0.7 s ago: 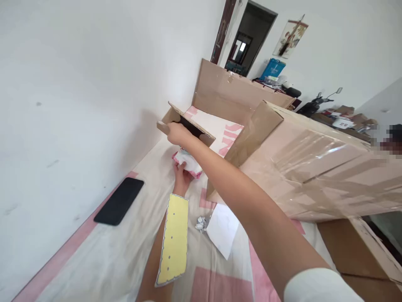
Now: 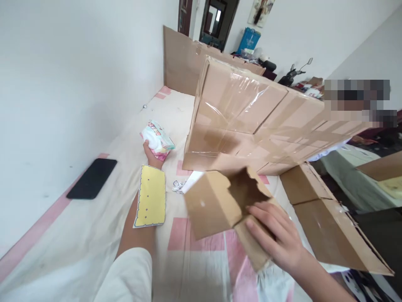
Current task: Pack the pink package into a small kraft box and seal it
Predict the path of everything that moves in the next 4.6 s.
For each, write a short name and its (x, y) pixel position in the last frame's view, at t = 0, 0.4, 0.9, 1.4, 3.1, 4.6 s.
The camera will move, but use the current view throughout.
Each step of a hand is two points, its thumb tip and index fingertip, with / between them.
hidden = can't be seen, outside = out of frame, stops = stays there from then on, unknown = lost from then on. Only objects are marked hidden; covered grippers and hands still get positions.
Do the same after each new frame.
small kraft box: (236, 206) (262, 215) (262, 215) (262, 215) (262, 215) (272, 232)
pink package: (159, 140) (159, 142) (160, 139) (160, 141) (206, 209) (273, 214)
yellow sticker sheet: (157, 191) (158, 186) (167, 188) (203, 202) (207, 193) (207, 193)
right hand: (251, 223)/(239, 220) (242, 265)/(242, 251) (159, 225)/(167, 191) (201, 212)/(198, 211) (240, 293)/(263, 225) (281, 229)/(271, 199)

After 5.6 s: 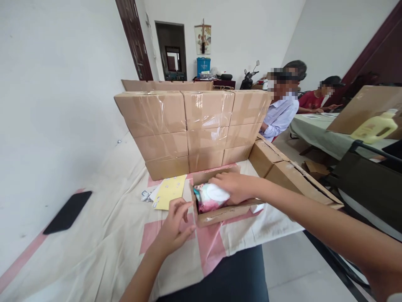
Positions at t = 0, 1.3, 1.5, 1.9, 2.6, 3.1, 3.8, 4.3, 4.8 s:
small kraft box: (221, 200) (218, 199) (213, 201) (214, 199) (211, 196) stops
left hand: (189, 224)/(189, 202) (196, 201)/(197, 194) (191, 198)/(191, 182) (198, 206)/(201, 196) (230, 229)/(234, 225) (258, 213)/(258, 197) (258, 210)/(255, 195) (258, 211)/(255, 195) (258, 210)/(251, 191)
right hand: (225, 204)/(211, 186) (241, 196)/(240, 178) (236, 194)/(236, 175) (236, 193)/(229, 187) (267, 191)/(260, 192) (266, 198)/(262, 203) (254, 196)/(261, 205) (255, 194)/(263, 203) (258, 198)/(271, 210)

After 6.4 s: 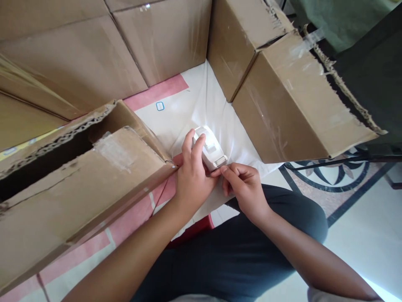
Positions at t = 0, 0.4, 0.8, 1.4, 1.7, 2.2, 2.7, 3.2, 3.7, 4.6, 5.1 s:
small kraft box: (75, 186) (75, 186) (75, 186) (75, 186) (75, 186) (75, 186) (75, 186) (67, 201) (75, 200) (82, 194) (64, 201)
strip of clear tape: hidden hidden (223, 171) (214, 188) (198, 203) (150, 249) hidden hidden hidden outside outside
left hand: (226, 164)/(203, 134) (224, 163)/(204, 136) (225, 166)/(204, 137) (207, 189)/(218, 167) (249, 260)/(253, 239) (129, 282)/(140, 262) unknown
right hand: (221, 166)/(235, 190) (220, 166)/(231, 192) (224, 169)/(238, 196) (236, 195)/(255, 229) (220, 238)/(248, 261) (165, 236)/(195, 254) (174, 205)/(200, 222) (6, 239)/outside (8, 243)/outside (12, 240)/(13, 186) (89, 158)/(90, 123)

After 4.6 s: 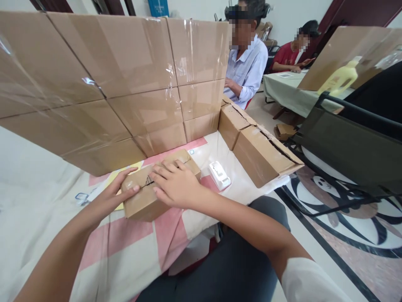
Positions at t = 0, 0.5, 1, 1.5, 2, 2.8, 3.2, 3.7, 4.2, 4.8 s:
yellow sticker sheet: (122, 180) (122, 180) (122, 180) (122, 180) (122, 185) (102, 205) (72, 259) (85, 248) (99, 221) (102, 242)
small white label sticker: hidden hidden hidden hidden hidden (47, 225) outside outside (25, 209) (185, 172)
left hand: (140, 185)/(137, 170) (101, 183)/(98, 177) (118, 197)/(113, 189) (112, 201)/(112, 191) (113, 198)/(112, 192) (62, 222)/(51, 208) (9, 265)/outside outside outside (147, 220)/(130, 199)
right hand: (153, 189)/(151, 174) (179, 165)/(177, 155) (200, 151)/(197, 149) (194, 152)/(191, 152) (194, 150)/(191, 149) (67, 207)/(56, 211) (18, 250)/(28, 258) (25, 246)/(33, 256) (24, 210)/(47, 214) (178, 172)/(187, 182)

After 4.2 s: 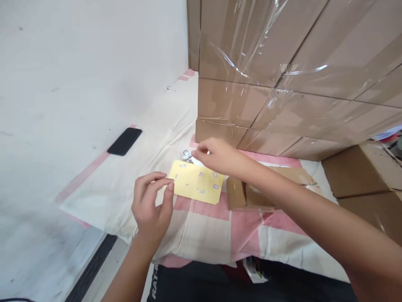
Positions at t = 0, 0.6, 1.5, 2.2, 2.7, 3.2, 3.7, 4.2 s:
small kraft box: (271, 188) (271, 188) (250, 187) (261, 189) (283, 194) (292, 205) outside outside
yellow sticker sheet: (196, 182) (188, 197) stops
small white label sticker: (193, 154) (344, 215) (303, 207) (302, 206) hidden hidden hidden hidden
left hand: (170, 184)/(172, 183) (264, 224)/(263, 197) (222, 191)/(246, 190) (232, 192)/(255, 191) (236, 197)/(256, 189) (243, 200)/(251, 175) (242, 205)/(246, 179) (238, 210)/(236, 187)
right hand: (194, 155)/(200, 165) (337, 210)/(336, 225) (300, 205)/(309, 217) (299, 208)/(307, 216) (298, 204)/(291, 194) (288, 248)/(313, 198) unknown

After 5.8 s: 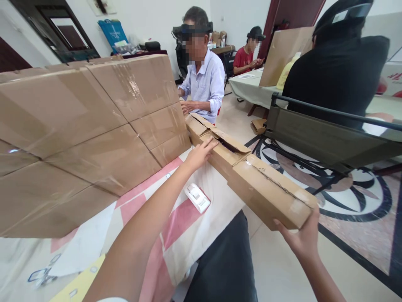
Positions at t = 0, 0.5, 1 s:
small kraft box: (271, 193) (248, 174) (185, 191)
kraft box with ragged seam: (223, 153) (209, 142) (158, 161)
kraft box with ragged seam: (198, 128) (191, 120) hidden
left hand: (208, 154)/(217, 143) (143, 201)/(148, 191) outside
right hand: (274, 215)/(304, 195) (249, 197)/(274, 176) (160, 203)/(176, 188)

